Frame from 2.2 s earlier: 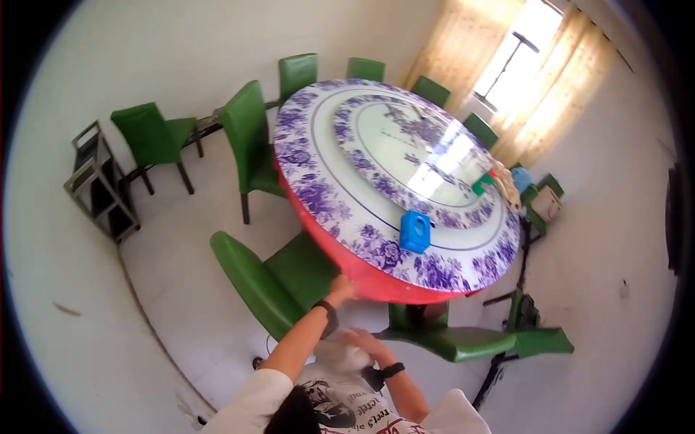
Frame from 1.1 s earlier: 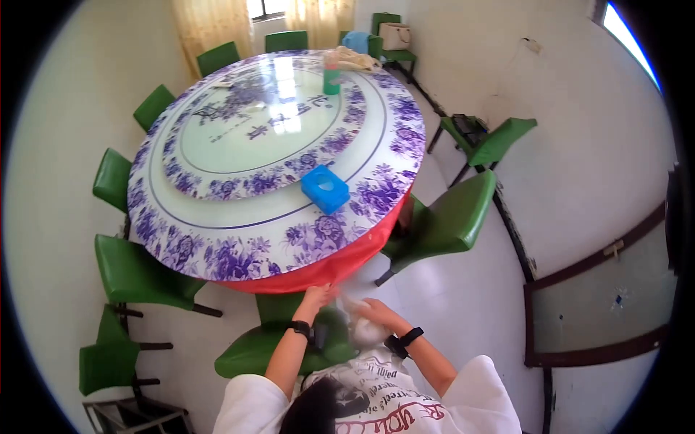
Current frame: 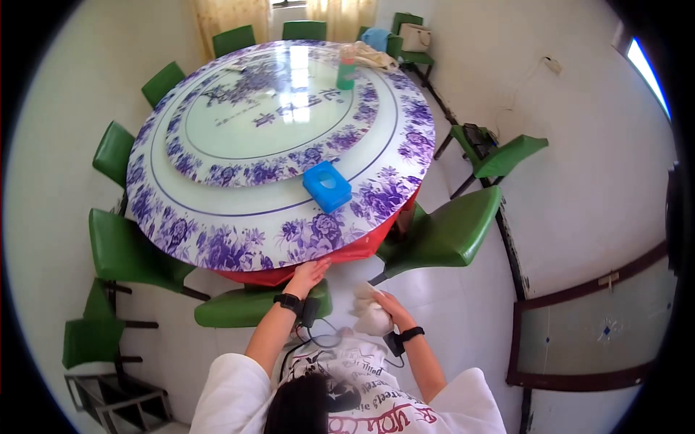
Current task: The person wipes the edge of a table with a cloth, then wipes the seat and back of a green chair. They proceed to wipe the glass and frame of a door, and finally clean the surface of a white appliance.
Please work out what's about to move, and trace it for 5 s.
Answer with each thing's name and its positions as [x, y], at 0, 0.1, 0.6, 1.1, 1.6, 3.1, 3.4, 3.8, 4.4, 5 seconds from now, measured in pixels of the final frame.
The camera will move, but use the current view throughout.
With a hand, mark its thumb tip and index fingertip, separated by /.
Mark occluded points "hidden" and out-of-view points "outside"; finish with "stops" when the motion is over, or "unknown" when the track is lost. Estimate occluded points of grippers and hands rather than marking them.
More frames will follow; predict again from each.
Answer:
white cleaning cloth: [371, 311] [367, 308] [332, 284] [334, 288] [342, 290] [289, 253] [221, 279] [303, 274] [214, 251] [291, 283]
red tablecloth: [326, 260] [318, 264] [298, 266] [303, 271] [287, 272] [254, 279] [250, 288] [234, 279] [228, 284] [219, 282]
left hand: [315, 261]/[323, 259] [317, 264]/[323, 261] [278, 253]/[289, 255] [249, 264]/[263, 260] [239, 272]/[243, 273] [206, 288]/[187, 266] [204, 285]/[186, 266] [204, 285]/[189, 265] [211, 289]/[212, 282] [212, 291]/[219, 289]
right hand: [372, 291]/[364, 293] [361, 284]/[354, 289] [316, 253]/[313, 264] [326, 260]/[317, 270] [326, 262]/[322, 273] [285, 254]/[281, 241] [231, 291]/[214, 285] [325, 281]/[310, 287] [227, 260]/[213, 249] [292, 300]/[292, 288]

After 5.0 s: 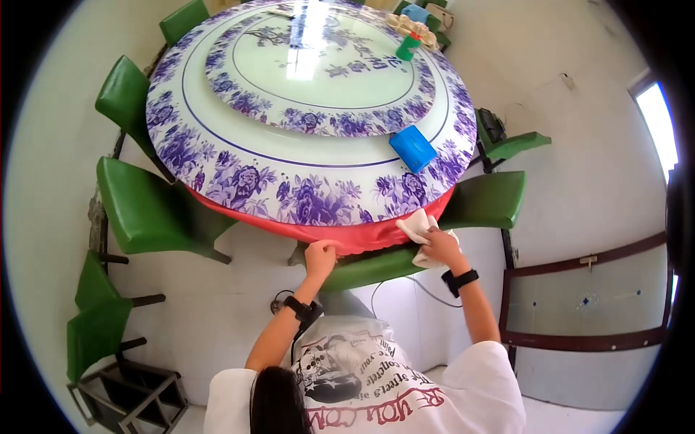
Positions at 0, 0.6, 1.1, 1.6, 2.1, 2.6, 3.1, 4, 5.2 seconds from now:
white cleaning cloth: [422, 233] [342, 242] [354, 232] [351, 236] [354, 240] [350, 239] [339, 237] [312, 241] [172, 202]
red tablecloth: [339, 238] [303, 230] [289, 220] [286, 233] [293, 242] [277, 236] [242, 236] [228, 233] [244, 232]
left hand: [330, 248]/[338, 245] [325, 244]/[329, 238] [314, 235]/[320, 211] [233, 210]/[223, 210] [266, 233]/[267, 234] [230, 220]/[234, 217] [189, 233]/[195, 243] [193, 240]/[193, 252] [193, 244]/[196, 255]
right hand: [426, 249]/[421, 238] [338, 270]/[336, 249] [342, 232]/[343, 227] [344, 242]/[347, 239] [343, 249]/[343, 243] [342, 251]/[341, 240] [341, 246]/[343, 232] [283, 256]/[294, 234] [178, 222]/[174, 202]

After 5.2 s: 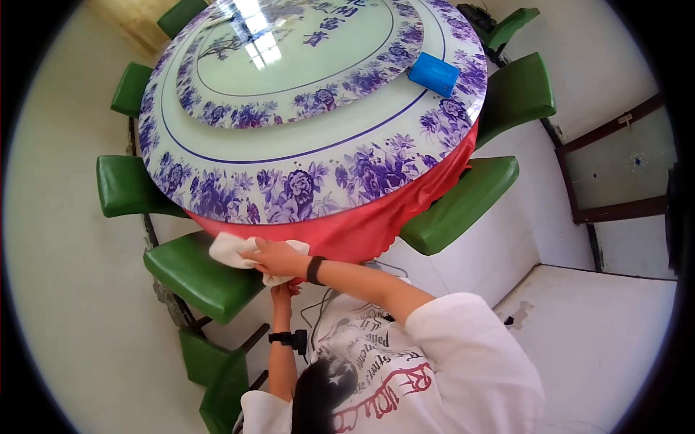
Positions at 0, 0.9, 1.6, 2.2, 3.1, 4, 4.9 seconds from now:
white cleaning cloth: [245, 254] [278, 235] [384, 241] [295, 260] [270, 258] [272, 244] [278, 230]
red tablecloth: [326, 237] [332, 231] [300, 243] [272, 248] [242, 247] [231, 247] [239, 244]
left hand: [284, 276]/[293, 283] [285, 272]/[293, 287] [289, 270]/[294, 284] [280, 273]/[292, 287] [283, 278]/[295, 289] [273, 266]/[284, 278] [212, 256]/[223, 238]
right hand: [262, 267]/[247, 253] [276, 246]/[262, 230] [387, 257]/[386, 240] [299, 263]/[286, 247] [268, 257]/[253, 255] [295, 259]/[279, 249] [297, 253]/[280, 245]

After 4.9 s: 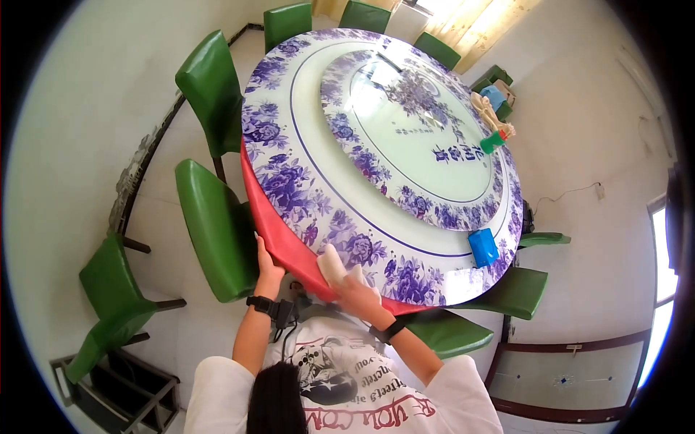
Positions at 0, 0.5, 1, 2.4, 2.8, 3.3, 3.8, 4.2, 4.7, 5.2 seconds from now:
white cleaning cloth: [341, 272] [350, 278] [358, 252] [311, 277] [287, 249] [288, 250] [297, 247] [252, 223] [285, 252] [273, 278]
red tablecloth: [288, 248] [279, 248] [279, 244] [274, 231] [259, 218] [260, 213] [265, 221] [291, 262] [261, 228] [264, 231]
left hand: [256, 235]/[274, 229] [262, 244]/[244, 238] [263, 245]/[241, 239] [260, 246]/[253, 244] [259, 245]/[252, 244] [259, 248]/[251, 245] [258, 248]/[250, 245] [264, 252]/[251, 246] [266, 249]/[258, 245] [281, 245]/[282, 240]
right hand: [341, 300]/[332, 283] [366, 293]/[363, 278] [350, 256]/[365, 240] [330, 289]/[321, 274] [288, 228]/[284, 206] [277, 251]/[266, 233] [297, 249]/[291, 222] [246, 230]/[234, 215] [303, 269]/[289, 252] [280, 293]/[283, 273]

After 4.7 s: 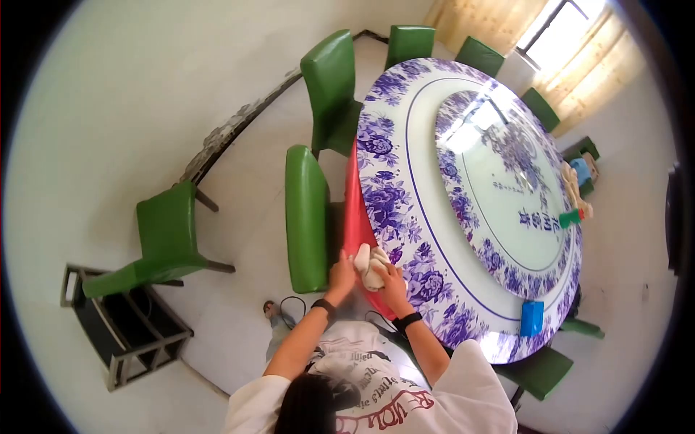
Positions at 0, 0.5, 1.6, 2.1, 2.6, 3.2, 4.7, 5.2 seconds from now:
white cleaning cloth: [370, 266] [354, 287] [172, 218] [119, 271] [104, 277] [90, 282] [167, 256] [118, 259]
red tablecloth: [357, 237] [366, 239] [274, 122] stops
left hand: [352, 256]/[344, 249] [368, 258]/[369, 252] [129, 247]/[126, 240] [103, 269]/[99, 257] [86, 290]/[78, 286] [98, 286]/[86, 293] [107, 273]/[107, 267] [107, 271]/[104, 268]
right hand: [380, 286]/[375, 267] [355, 302]/[367, 285] [183, 223]/[172, 200] [132, 285]/[112, 277] [108, 281]/[91, 289] [87, 280]/[79, 284] [159, 261]/[161, 259] [113, 268]/[108, 262]

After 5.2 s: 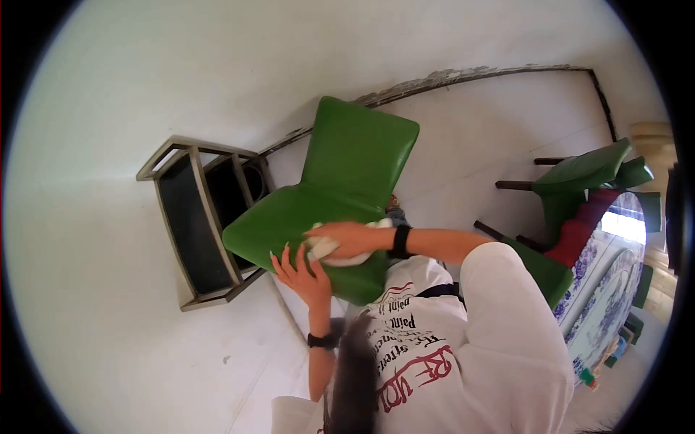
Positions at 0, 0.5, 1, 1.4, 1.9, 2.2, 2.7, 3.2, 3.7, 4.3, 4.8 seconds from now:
white cleaning cloth: [339, 245] [326, 274] [390, 227] [411, 159] [364, 179] [338, 177] [309, 121] [358, 137] [365, 174] [397, 196] [397, 165]
left hand: [313, 259]/[301, 247] [323, 291]/[303, 268] [361, 278]/[353, 267] [407, 220]/[390, 213] [379, 193]/[368, 194] [359, 185]/[349, 190] [308, 118]/[303, 123] [379, 144]/[370, 144] [393, 169]/[387, 173] [405, 201]/[405, 210] [424, 156]/[420, 165]
right hand: [327, 259]/[309, 234] [328, 291]/[306, 264] [379, 233]/[361, 212] [408, 153]/[409, 134] [380, 200]/[365, 191] [352, 188]/[339, 184] [312, 127]/[304, 127] [379, 143]/[367, 145] [378, 172]/[369, 187] [398, 199]/[399, 211] [416, 158]/[414, 161]

